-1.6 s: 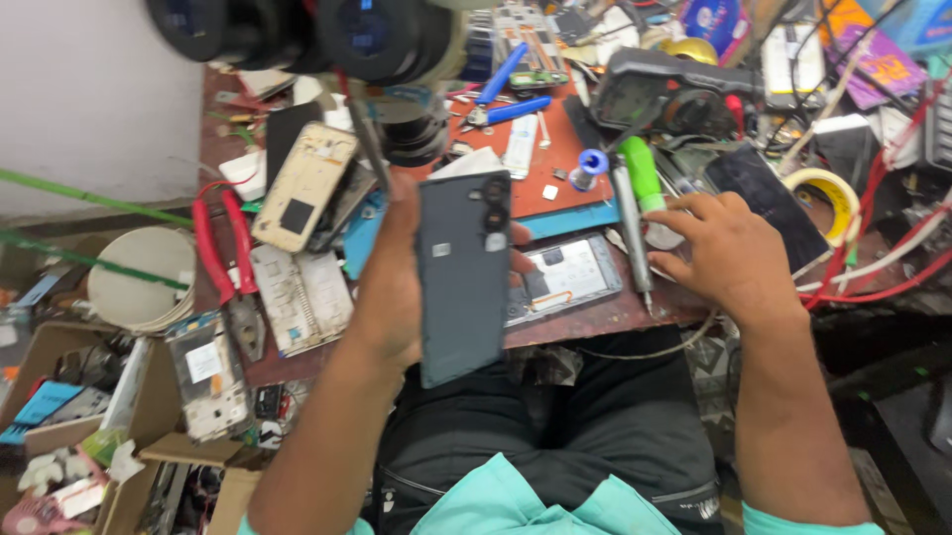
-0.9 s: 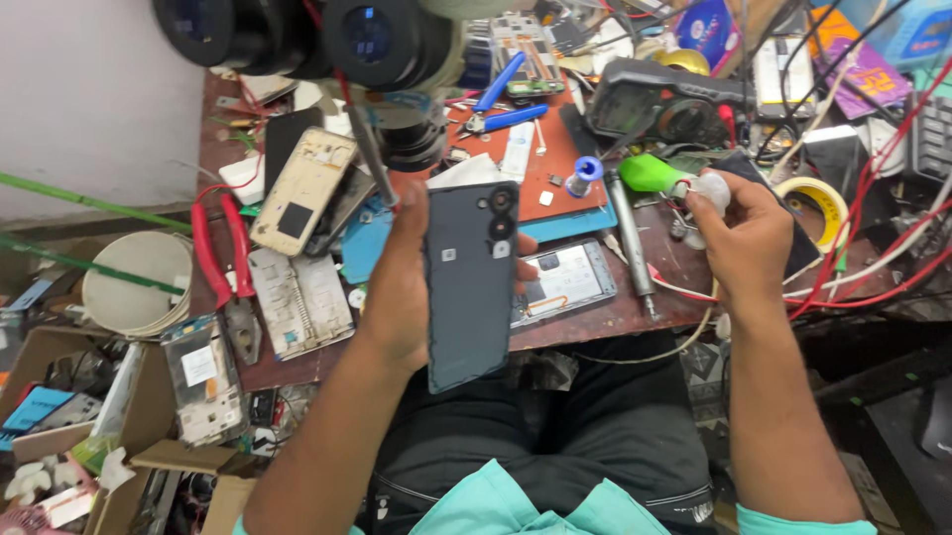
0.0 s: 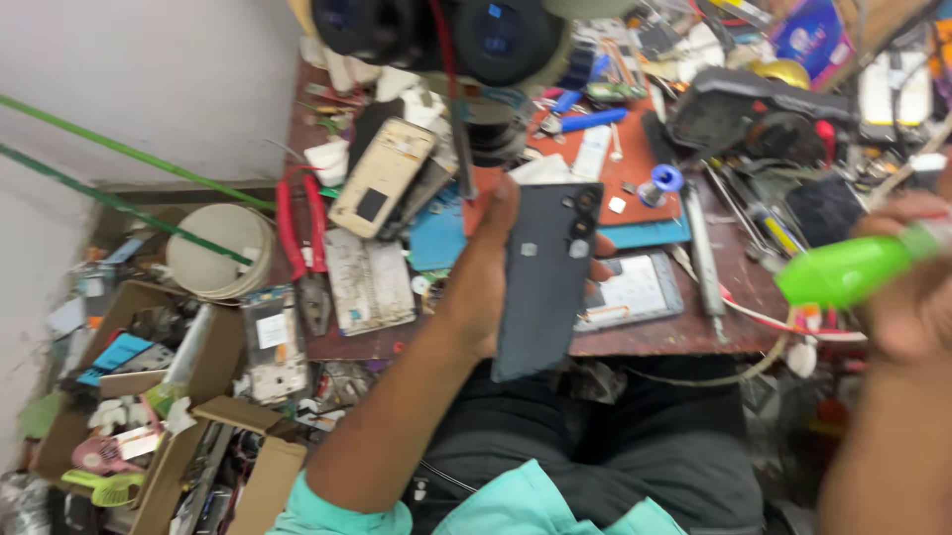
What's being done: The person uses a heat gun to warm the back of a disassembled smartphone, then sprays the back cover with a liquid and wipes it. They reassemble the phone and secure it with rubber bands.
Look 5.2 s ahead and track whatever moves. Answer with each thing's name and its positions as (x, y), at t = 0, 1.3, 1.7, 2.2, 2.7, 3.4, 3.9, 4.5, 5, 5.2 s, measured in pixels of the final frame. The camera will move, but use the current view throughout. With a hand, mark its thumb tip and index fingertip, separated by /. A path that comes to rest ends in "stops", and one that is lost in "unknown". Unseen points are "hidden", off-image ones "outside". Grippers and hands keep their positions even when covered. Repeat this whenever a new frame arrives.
phone back cover: (546, 279) (575, 358) (561, 341) (534, 312) (520, 261) (589, 293) (594, 287) (641, 295) (678, 336) (681, 333)
green spray bottle: (863, 265) (670, 402) (647, 419) (627, 432) (658, 384) (756, 363) (755, 366) (779, 370) (813, 362) (801, 377)
left hand: (497, 182)/(590, 212) (544, 250)/(643, 254) (508, 224)/(624, 266) (448, 198)/(580, 215) (404, 196)/(540, 187) (465, 352)/(554, 174) (492, 375)/(547, 178) (577, 432)/(579, 236) (603, 485)/(612, 297) (612, 487)/(618, 302)
right hand: (947, 222)/(926, 205) (648, 412)/(678, 360) (624, 433)/(651, 385) (596, 433)/(626, 390) (632, 380)/(669, 343) (752, 346)/(766, 297) (745, 356)/(764, 307) (766, 355)/(799, 310) (815, 347)/(841, 306) (803, 366)/(828, 321)

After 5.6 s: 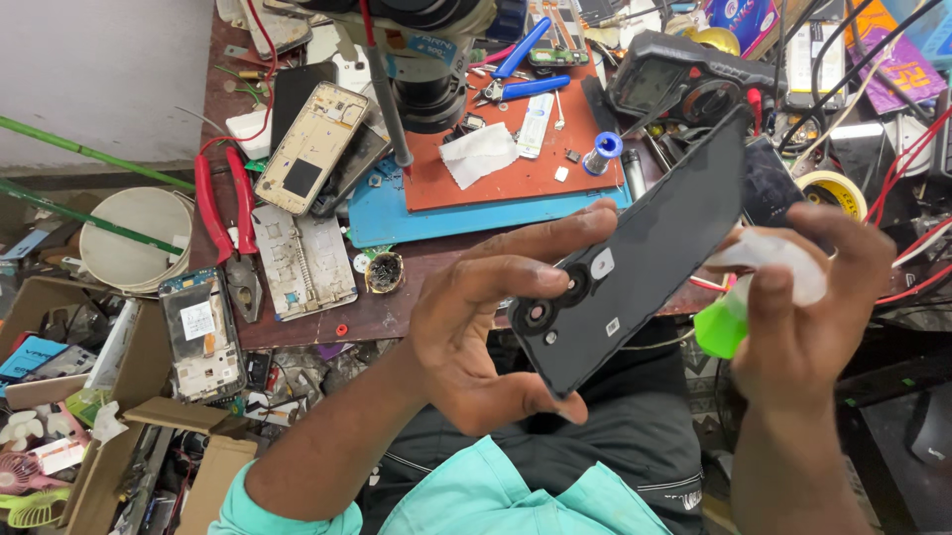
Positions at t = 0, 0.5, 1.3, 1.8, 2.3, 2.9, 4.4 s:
phone back cover: (632, 256) (602, 212) (649, 252) (650, 248) (651, 252) (659, 240) (637, 205)
green spray bottle: (748, 294) (744, 333) (728, 324) (705, 335) (698, 350) (654, 390) (635, 434)
left hand: (569, 424)/(558, 271) (555, 371)/(527, 224) (568, 399)/(559, 265) (573, 399)/(564, 261) (574, 404)/(566, 265) (596, 382)/(592, 271) (599, 346)/(607, 374)
right hand: (768, 265)/(795, 216) (879, 249)/(798, 230) (777, 309)/(804, 250) (739, 332)/(791, 269) (726, 363)/(760, 288) (668, 416)/(700, 338) (647, 475)/(669, 395)

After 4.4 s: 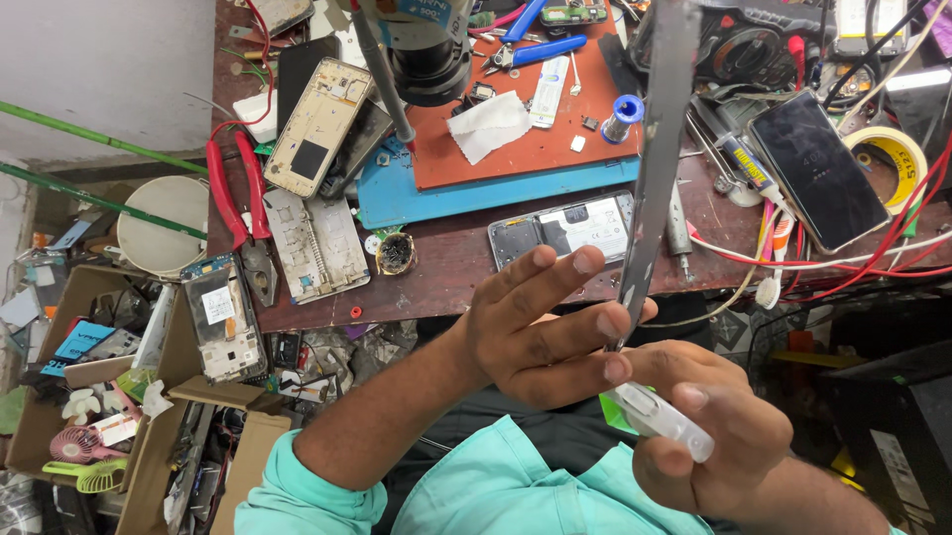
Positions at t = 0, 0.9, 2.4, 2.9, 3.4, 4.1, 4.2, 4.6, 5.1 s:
phone back cover: (656, 171) (618, 168) (692, 262) (573, 305) (576, 322) (572, 327) (572, 327) (573, 320) (508, 268)
green spray bottle: (650, 418) (666, 364) (875, 290) (797, 327) (721, 320) (713, 317) (706, 322) (685, 326) (825, 179)
left hand: (616, 324)/(621, 354) (607, 332)/(586, 358) (632, 413)/(593, 300) (503, 232)/(632, 204) (556, 264)/(639, 242) (560, 272)/(644, 253) (558, 270)/(641, 253) (547, 260)/(638, 245) (437, 198)/(538, 165)
right hand: (663, 460)/(688, 377) (685, 368)/(715, 311) (916, 261)/(943, 206) (800, 340)/(815, 252) (711, 314)/(726, 254) (715, 316)/(724, 253) (702, 316)/(714, 257) (667, 315)/(673, 261) (887, 140)/(936, 93)

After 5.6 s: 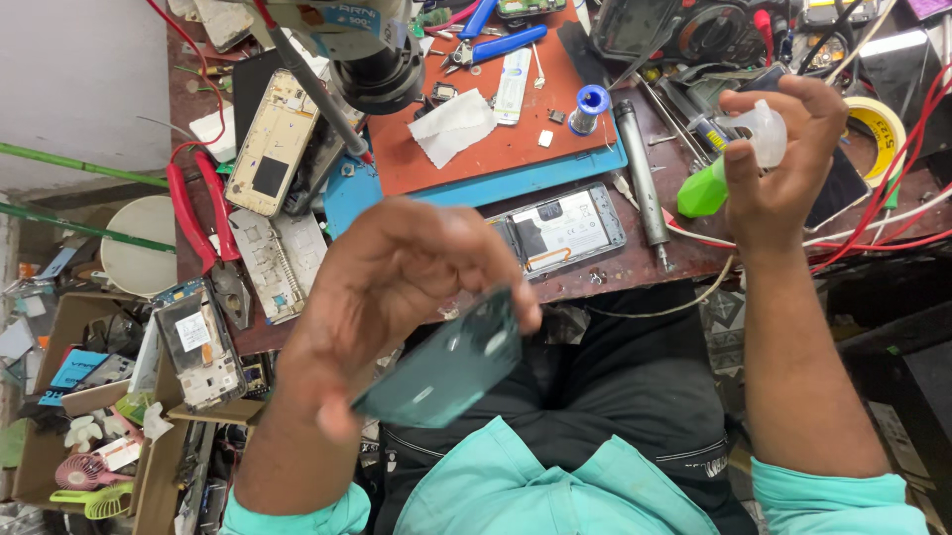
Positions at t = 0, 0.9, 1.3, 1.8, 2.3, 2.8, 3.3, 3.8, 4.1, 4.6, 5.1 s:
phone back cover: (446, 364) (460, 391) (473, 381) (525, 378) (689, 215) (656, 147) (594, 209) (539, 253) stops
green spray bottle: (729, 168) (765, 176) stops
disassembled smartphone body: (550, 233) (550, 233) (550, 233) (550, 233) (550, 233) (543, 236) (540, 259) stops
left hand: (339, 434)/(472, 234) (371, 473)/(505, 284) (403, 461)/(518, 269) (425, 400)/(531, 259) (479, 298)/(510, 206) (499, 299)/(458, 243) (476, 308)/(457, 236) (474, 313)/(459, 228) (474, 306)/(460, 235) (476, 307)/(459, 247) (475, 309)/(450, 263)
right hand: (729, 147)/(783, 93) (751, 158)/(796, 104) (901, 138)/(926, 59) (581, 328)/(516, 346) (775, 249)/(624, 216) (675, 224)/(668, 131) (612, 254)/(601, 171) (557, 292)/(542, 244) (552, 295)/(532, 250) stops

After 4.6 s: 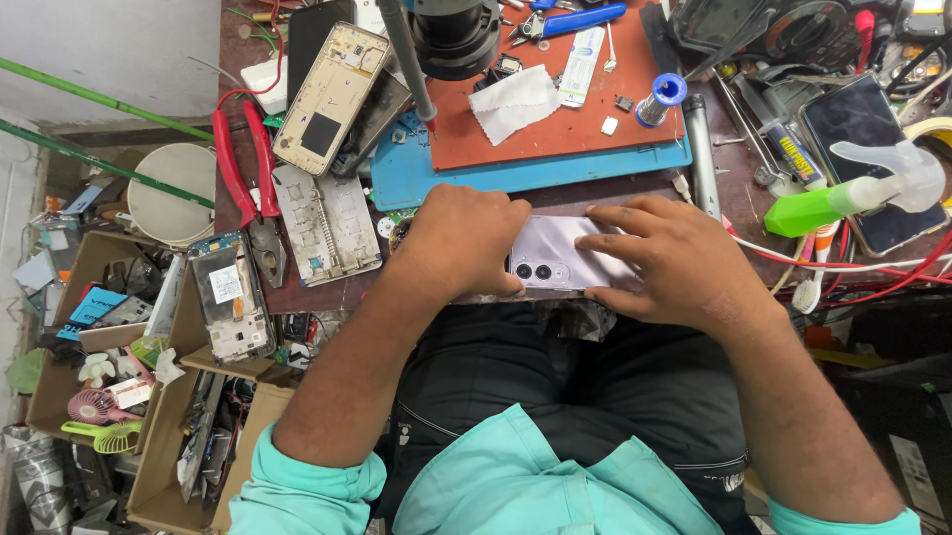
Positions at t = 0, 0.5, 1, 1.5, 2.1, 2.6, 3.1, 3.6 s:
disassembled smartphone body: (583, 259) (583, 256) (583, 258) (588, 258) (597, 257) stops
left hand: (513, 296)/(502, 232) (511, 298)/(491, 248) (508, 291)/(495, 247) (509, 294)/(490, 248) (568, 300)/(560, 221) (610, 301)/(605, 211) (603, 292)/(595, 203) (605, 289)/(593, 205)
right hand: (599, 293)/(584, 246) (597, 291)/(580, 249) (596, 294)/(575, 247) (618, 303)/(614, 258) (638, 309)/(624, 257) (605, 306)/(639, 249) (603, 287)/(624, 241) (605, 294)/(627, 237)

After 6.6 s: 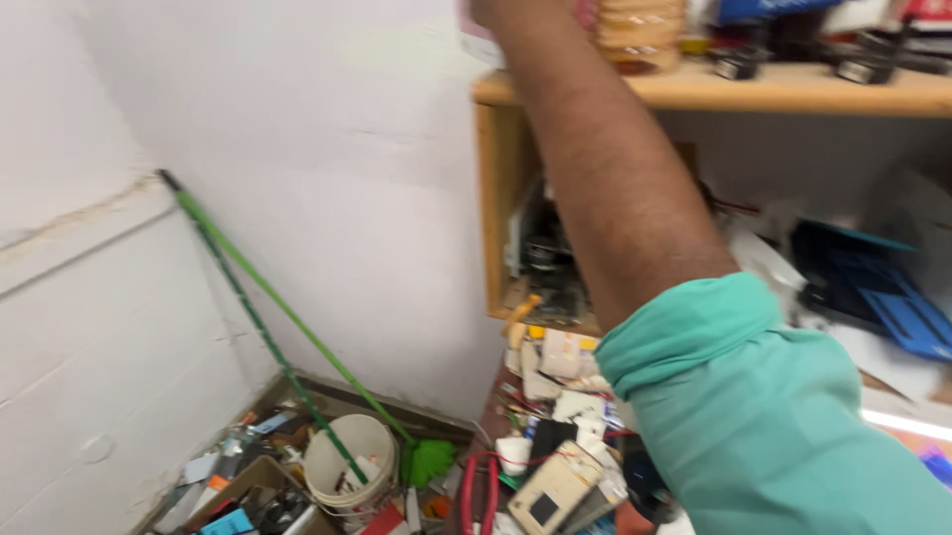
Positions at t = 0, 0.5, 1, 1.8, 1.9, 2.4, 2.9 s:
pink and white box of rubber bands: (483, 30) (487, 55) (634, 460) outside outside outside outside
right hand: (495, 137)/(511, 108) (470, 147)/(489, 104) (754, 534)/(784, 444) outside outside outside outside

